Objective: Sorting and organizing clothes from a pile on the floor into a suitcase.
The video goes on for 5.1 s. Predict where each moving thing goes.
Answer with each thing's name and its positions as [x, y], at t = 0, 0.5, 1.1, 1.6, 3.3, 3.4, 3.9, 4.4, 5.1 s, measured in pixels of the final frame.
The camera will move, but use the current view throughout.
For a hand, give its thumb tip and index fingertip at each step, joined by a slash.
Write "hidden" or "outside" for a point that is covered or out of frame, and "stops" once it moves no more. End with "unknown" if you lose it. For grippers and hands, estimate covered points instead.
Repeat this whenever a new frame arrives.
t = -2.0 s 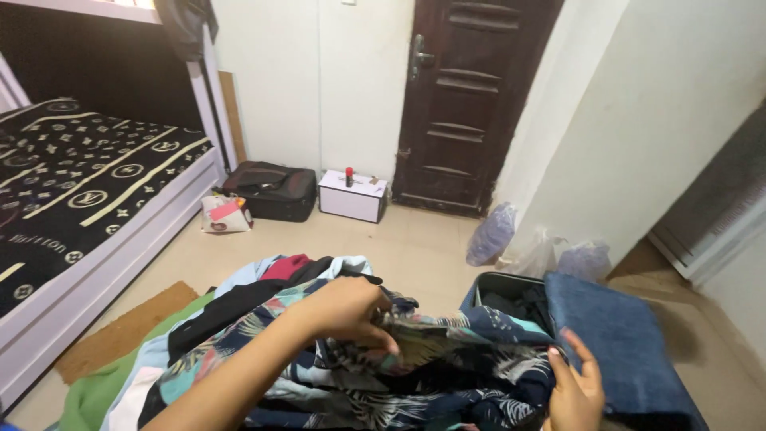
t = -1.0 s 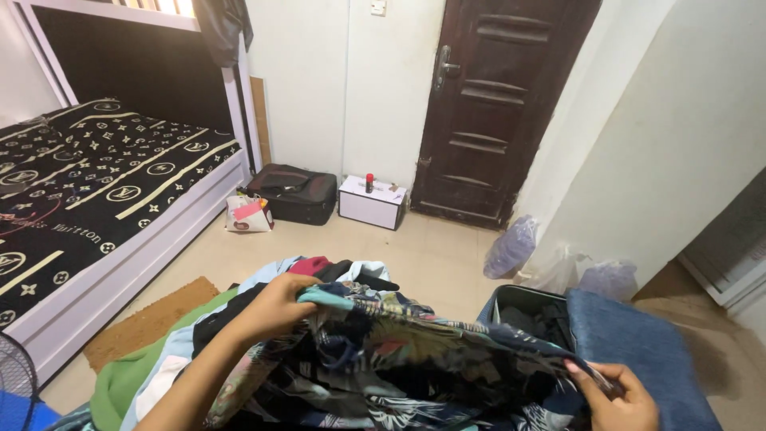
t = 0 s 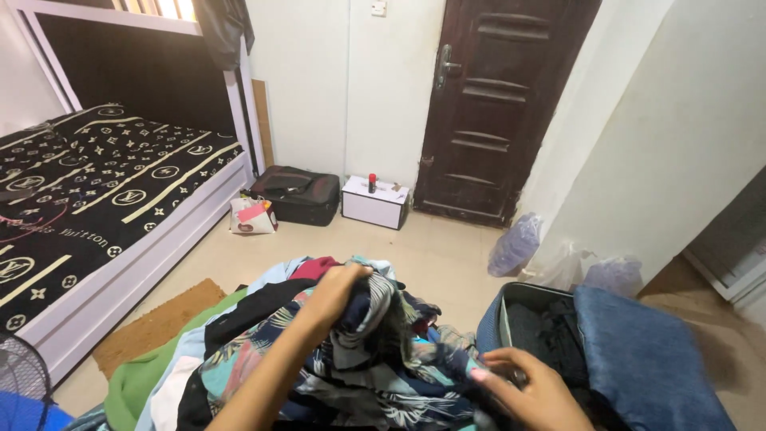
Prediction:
navy tropical leaf-print shirt: [359, 359] [360, 367] [379, 364] [362, 338] [343, 387] [340, 380] [329, 369] [327, 362] [326, 331]
left hand: [358, 268]/[369, 281] [363, 312]/[361, 312] [349, 343]/[361, 315] [274, 248]/[274, 221] unknown
right hand: [488, 367]/[490, 355] [411, 343]/[406, 325] [445, 324]/[432, 299] [486, 359]/[487, 338] [350, 298]/[360, 304] [360, 255]/[365, 268] [314, 327]/[319, 298] [365, 371]/[369, 351] [379, 326]/[385, 313]

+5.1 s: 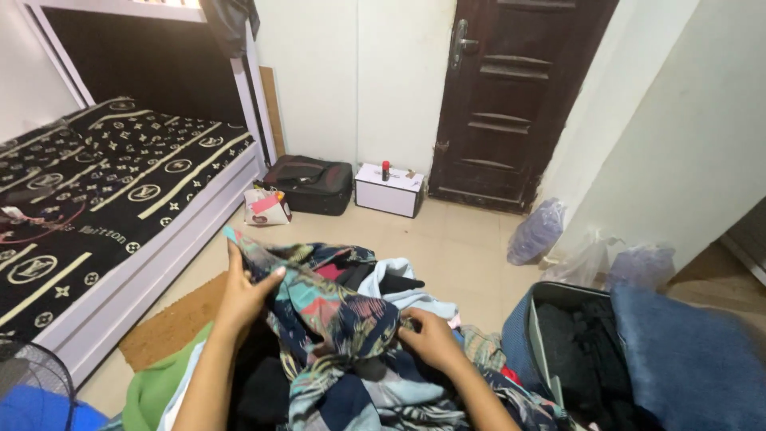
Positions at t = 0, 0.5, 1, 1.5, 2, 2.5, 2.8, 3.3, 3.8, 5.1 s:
navy tropical leaf-print shirt: [347, 329] [327, 328] [349, 332] [367, 340] [378, 349] [376, 344] [378, 353] [381, 358] [386, 359] [384, 367]
left hand: [279, 268]/[231, 232] [250, 315]/[219, 292] [376, 289]/[364, 271] [331, 256]/[334, 243] [332, 305]/[330, 290] [343, 319]/[331, 305] [326, 318]/[311, 317] [315, 318]/[305, 315] [308, 321]/[308, 314] [322, 317]/[323, 297]
right hand: [402, 323]/[407, 310] [373, 321]/[373, 294] [382, 302]/[387, 274] [438, 339]/[440, 328] [468, 312]/[465, 323] [500, 333]/[490, 322] [485, 364]/[490, 347] [502, 349]/[510, 343] [517, 367]/[517, 365] [547, 389]/[549, 382]

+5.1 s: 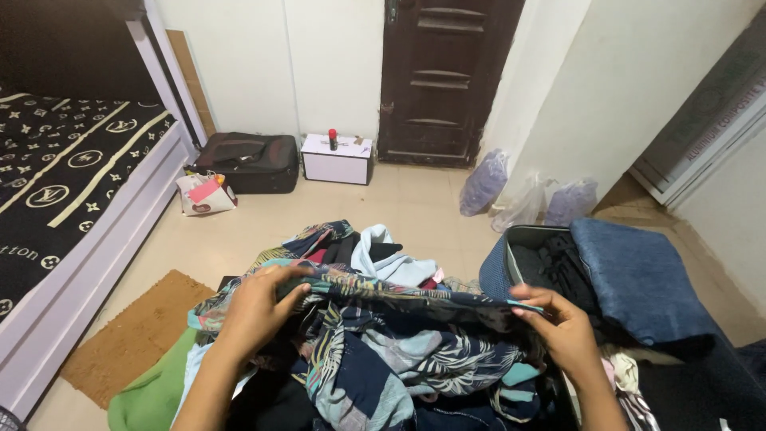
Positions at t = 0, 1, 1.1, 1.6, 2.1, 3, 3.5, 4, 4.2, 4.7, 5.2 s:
navy tropical leaf-print shirt: [377, 323] [370, 321] [370, 322] [343, 306] [341, 309] [338, 309] [336, 306] [330, 307] stops
left hand: [308, 288]/[304, 268] [324, 266]/[317, 252] [336, 270]/[330, 247] [382, 341]/[375, 310] [392, 329]/[385, 326] [398, 340]/[389, 334] [399, 343]/[393, 327] [391, 344]/[386, 325] [390, 345]/[382, 323] [391, 340]/[375, 326] [389, 340]/[373, 330]
right hand: [521, 312]/[522, 305] [498, 290]/[508, 283] [491, 291]/[493, 277] [422, 331]/[429, 323] [412, 332]/[409, 323] [411, 341]/[407, 336] [406, 335]/[404, 334] [403, 346]/[403, 339] [400, 348]/[403, 339] [404, 348]/[407, 330] [402, 347]/[405, 319]

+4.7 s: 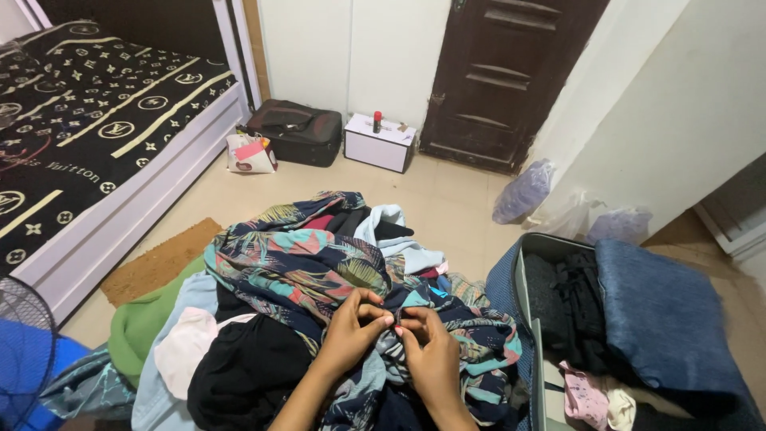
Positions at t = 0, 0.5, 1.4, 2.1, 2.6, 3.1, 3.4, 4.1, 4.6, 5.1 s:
navy tropical leaf-print shirt: [339, 275] [339, 276] [343, 274] [348, 276] [354, 285] stops
left hand: [391, 319]/[378, 303] [388, 320]/[376, 306] [389, 318]/[378, 304] [363, 315]/[367, 303] [345, 310]/[338, 295] [352, 319]/[345, 296] [379, 328]/[365, 313] [421, 333]/[411, 304] [413, 335]/[400, 310] [404, 345]/[395, 322]
right hand: [401, 329]/[408, 314] [399, 328]/[409, 303] [401, 330]/[413, 319] [429, 329]/[434, 322] [456, 322]/[451, 323] [447, 367]/[450, 361] [451, 329]/[453, 327] [436, 314]/[424, 318] [429, 326]/[419, 326] [419, 340]/[411, 334]

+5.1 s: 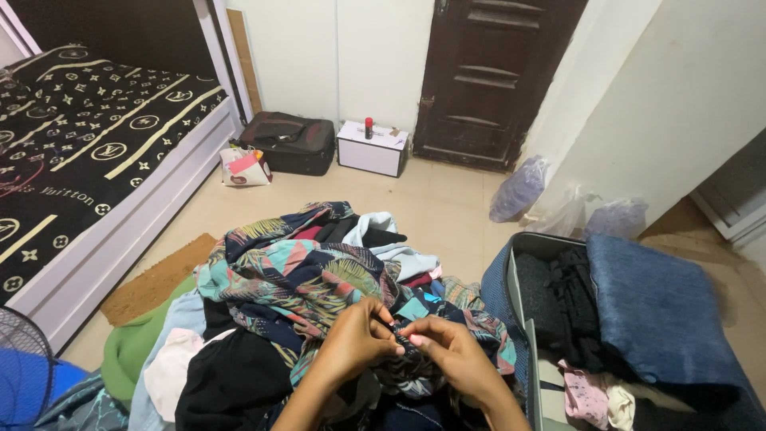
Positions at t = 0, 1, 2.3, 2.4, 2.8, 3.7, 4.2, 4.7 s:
navy tropical leaf-print shirt: [341, 290] [340, 287] [347, 287] [354, 286] [351, 287] [355, 300] [350, 302] [352, 309]
left hand: [397, 347]/[388, 324] [395, 334]/[388, 317] [359, 325]/[354, 298] [352, 315]/[344, 297] [344, 309]/[332, 306] [337, 306]/[334, 304] [334, 360]/[344, 339] [339, 345]/[344, 334]
right hand: [412, 341]/[404, 336] [405, 344]/[408, 326] [461, 329]/[474, 333] [458, 334]/[470, 335] [470, 327]/[472, 324] [463, 331]/[461, 330] [458, 375]/[465, 373] [439, 401]/[453, 395]

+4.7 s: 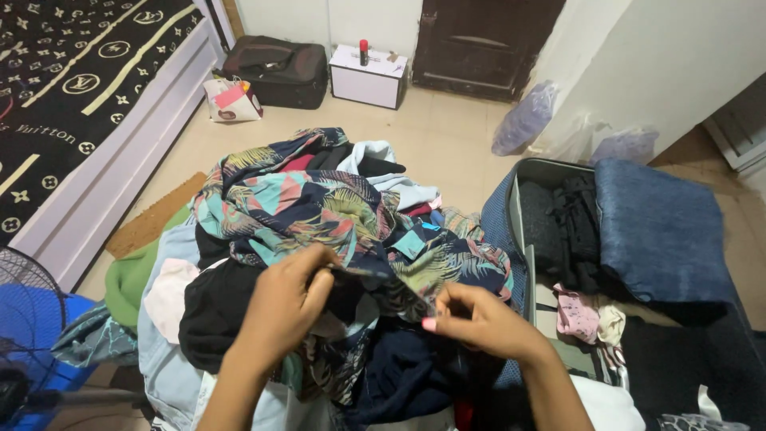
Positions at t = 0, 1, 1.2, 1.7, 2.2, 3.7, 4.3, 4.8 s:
left hand: [327, 274]/[333, 264] [363, 297]/[354, 286] [384, 281]/[380, 268] [394, 288]/[390, 276] [393, 288]/[386, 285] [395, 291]/[396, 295] [378, 320]/[368, 293] [353, 248]/[351, 247]
right hand: [430, 327]/[445, 321] [462, 247]/[450, 246] [428, 256]/[425, 258] [411, 278]/[417, 269] [410, 279]/[420, 265] [412, 289]/[413, 270] [427, 298]/[438, 285] [451, 241]/[449, 250]

